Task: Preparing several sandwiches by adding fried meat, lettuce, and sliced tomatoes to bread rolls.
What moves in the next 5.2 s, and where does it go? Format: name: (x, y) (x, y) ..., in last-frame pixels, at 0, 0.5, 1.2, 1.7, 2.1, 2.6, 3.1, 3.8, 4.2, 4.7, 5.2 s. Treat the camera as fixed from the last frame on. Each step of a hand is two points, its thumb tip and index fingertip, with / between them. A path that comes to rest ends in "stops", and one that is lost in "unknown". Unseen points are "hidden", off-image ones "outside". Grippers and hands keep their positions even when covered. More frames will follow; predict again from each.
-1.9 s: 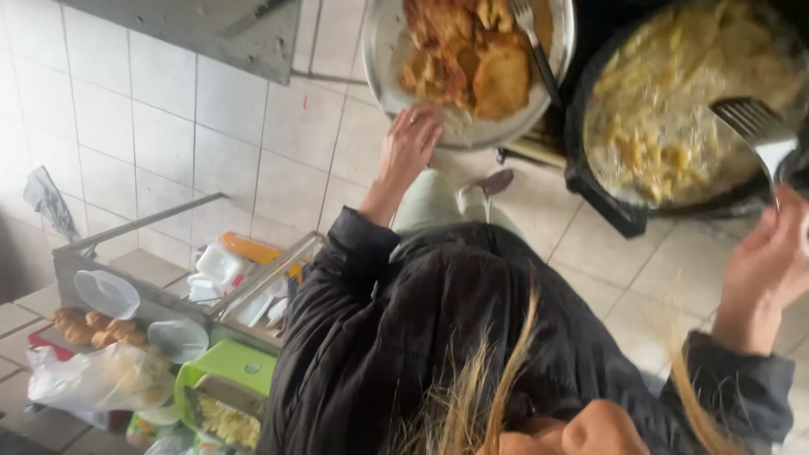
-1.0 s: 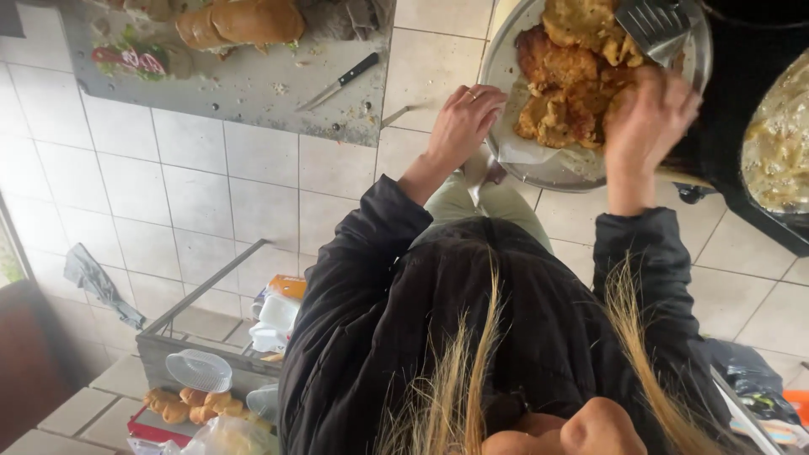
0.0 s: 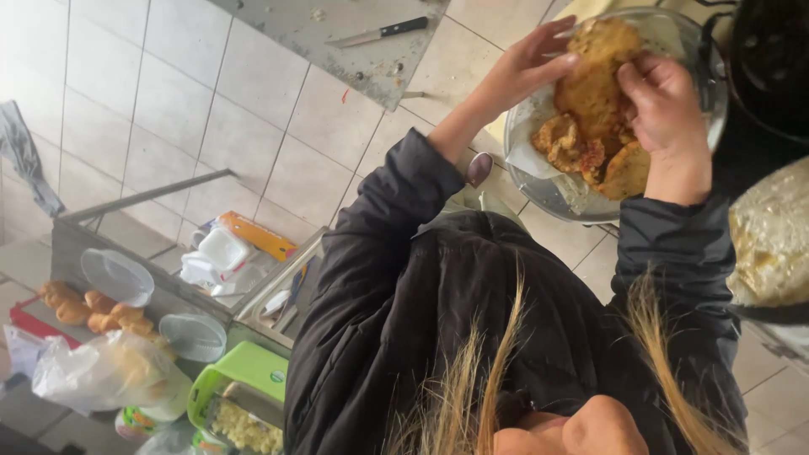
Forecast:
large fried cutlet: (598, 73) (392, 25) outside outside outside outside outside outside outside outside outside
left hand: (570, 60)/(576, 23) (369, 5)/outside outside outside outside outside outside outside outside outside (450, 29)/(460, 22)
right hand: (628, 71)/(626, 82) (420, 35)/(418, 22) outside outside outside outside outside outside outside (560, 149)/(558, 153) (563, 163)/(592, 145)

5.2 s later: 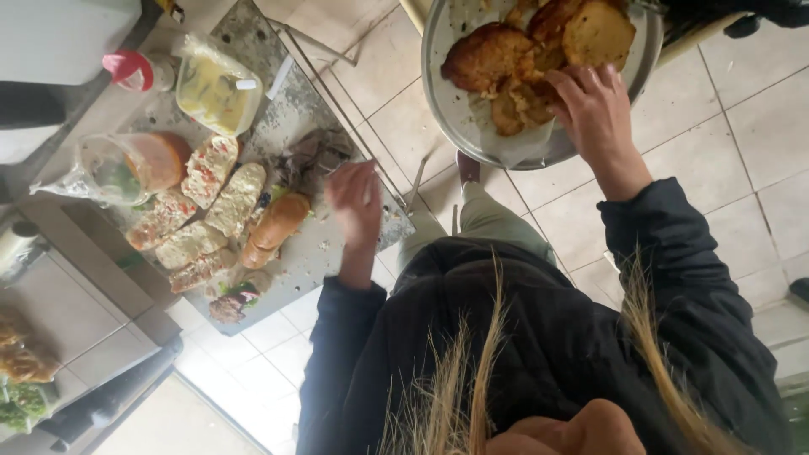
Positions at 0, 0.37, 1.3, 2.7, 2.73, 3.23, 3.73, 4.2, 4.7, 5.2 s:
large fried cutlet: (227, 308) (227, 308) (227, 308) (227, 308) (227, 308) (227, 308) (231, 318) (228, 327) (230, 316) (230, 316)
small fried meat piece: (521, 109) (539, 102) (540, 111) (402, 141) (390, 155) (264, 304) (251, 309) stops
top half of bread roll: (201, 270) (201, 270) (201, 270) (201, 270) (201, 270) (201, 270) (201, 270) (201, 270) (230, 249) (217, 303)
left hand: (376, 173)/(375, 163) (490, 125)/(505, 106) (516, 90)/(532, 62) (385, 148)/(379, 137) (373, 161)/(367, 151) (251, 337)/(237, 336) (254, 314)/(224, 312) (253, 316)/(217, 321) (206, 261)/(203, 262) (198, 327)/(180, 322)
right hand: (553, 108)/(552, 75) (596, 85)/(598, 74) (638, 16)/(631, 14) (394, 159)/(388, 141) (379, 175)/(370, 158) (260, 311)/(252, 302) (247, 315)/(231, 309) (225, 294)/(220, 290) (232, 256)/(241, 256) (222, 297)/(225, 288)

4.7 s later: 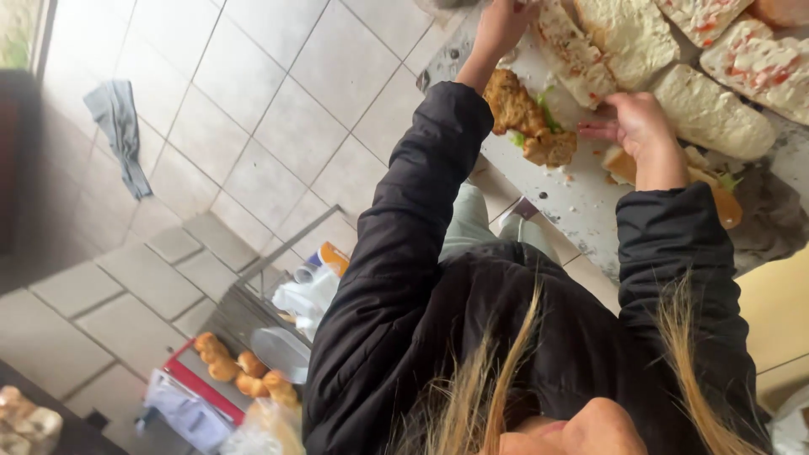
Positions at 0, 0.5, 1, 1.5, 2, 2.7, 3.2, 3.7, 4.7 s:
large fried cutlet: (511, 101) (511, 101) (485, 115) (483, 110) (482, 121) (582, 221) (589, 224) (610, 237) hidden
top half of bread roll: (571, 53) (542, 89) (521, 124) (517, 121) (513, 129) (617, 228) (623, 225) (643, 239) (614, 218)
roll bottom with lettuce and tomato: (538, 121) (538, 121) (519, 139) (511, 134) (501, 139) (604, 235) (614, 234) (634, 250) hidden
gray-brown rag: (765, 212) (765, 212) (765, 212) (765, 212) (765, 212) (765, 212) (765, 212) (749, 227) outside
left hand: (535, 2)/outside (491, 58)/(506, 28) (471, 106)/(488, 85) (485, 104)/(491, 70) (488, 109)/(484, 88) (593, 223)/(578, 188) (595, 219)/(576, 183) (628, 240)/(635, 189) outside
right hand: (611, 93)/(595, 96) (585, 117)/(593, 114) (528, 161)/(549, 144) (551, 158)/(580, 149) (559, 157)/(558, 149) (672, 260)/(670, 249) (655, 260)/(664, 253) (737, 259)/(768, 229) outside

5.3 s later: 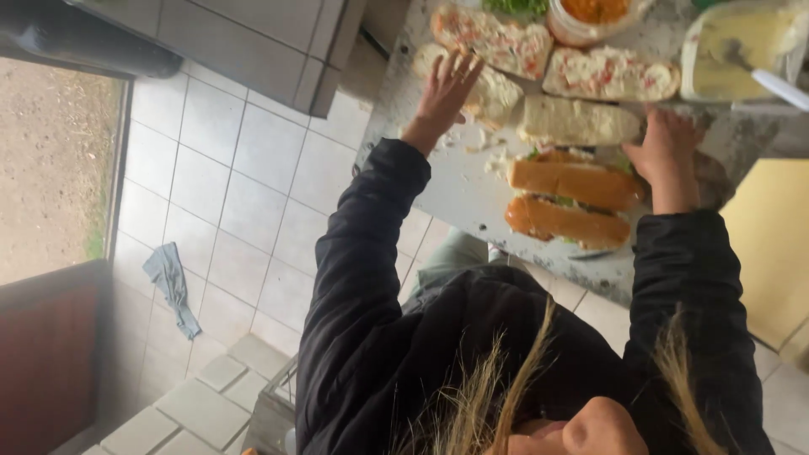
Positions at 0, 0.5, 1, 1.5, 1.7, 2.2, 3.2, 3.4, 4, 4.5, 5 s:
green lettuce leaf: (516, 6) outside outside outside (481, 9) (502, 66) (530, 98) (525, 98) (634, 98) stops
left hand: (461, 121)/(478, 56) (467, 127)/(475, 67) (449, 23)/(444, 8) outside (470, 34)/(479, 32) (502, 70)/(501, 57) (514, 128)/(514, 109) (526, 117)/(522, 100) (605, 124)/(595, 106) (593, 118)/(578, 110) (573, 121)/(591, 104)
right hand: (623, 140)/(647, 102) outside outside outside (500, 24)/(502, 28) (514, 80)/(518, 64) (555, 113)/(575, 114) (556, 112)/(571, 106) (629, 125)/(631, 127) (632, 127)/(645, 124) (612, 133)/(626, 126)

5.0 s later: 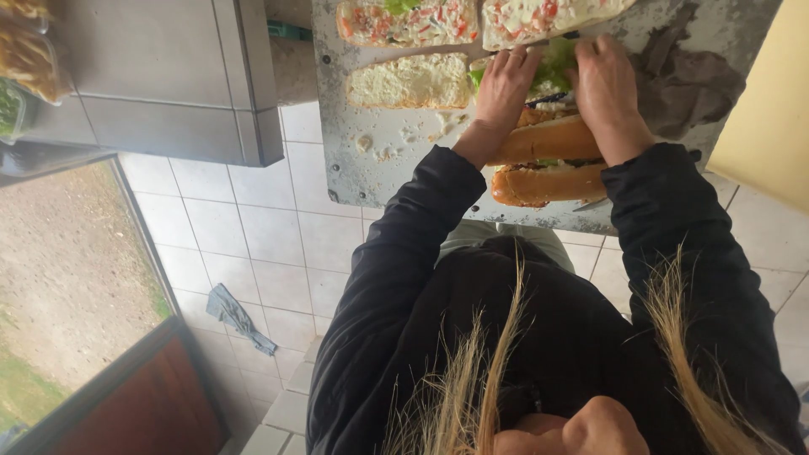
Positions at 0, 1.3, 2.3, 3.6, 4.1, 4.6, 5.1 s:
green lettuce leaf: (551, 68) (401, 100) stops
green lettuce leaf: hidden outside (430, 81) (441, 83) stops
green lettuce leaf: hidden hidden hidden hidden hidden (385, 1) (369, 101)
right hand: (570, 70)/(583, 57) outside (427, 78)/(425, 69) unknown

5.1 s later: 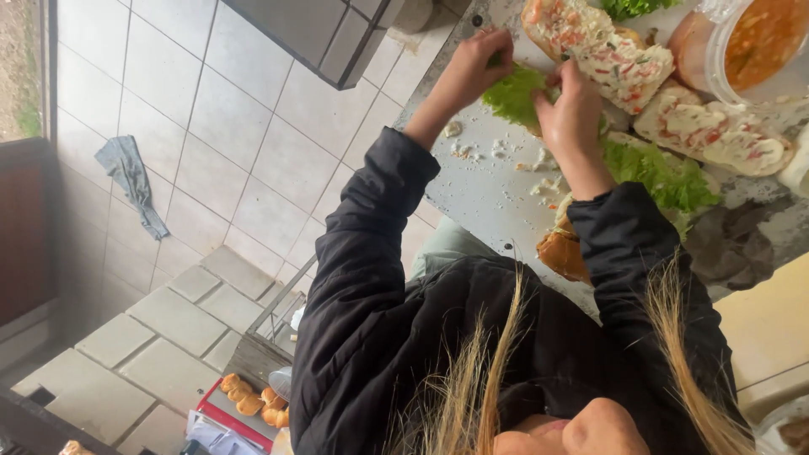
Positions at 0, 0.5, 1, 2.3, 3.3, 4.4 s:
black-handled knife: hidden hidden (747, 331) outside outside outside
green lettuce leaf: (516, 96) (522, 85) (553, 96) hidden hidden hidden
left hand: (511, 69)/(506, 55) (516, 92)/(527, 65) (541, 103)/(551, 87) outside outside outside
right hand: (537, 89)/(554, 78) (538, 87)/(542, 87) (619, 192)/(652, 169) outside outside outside

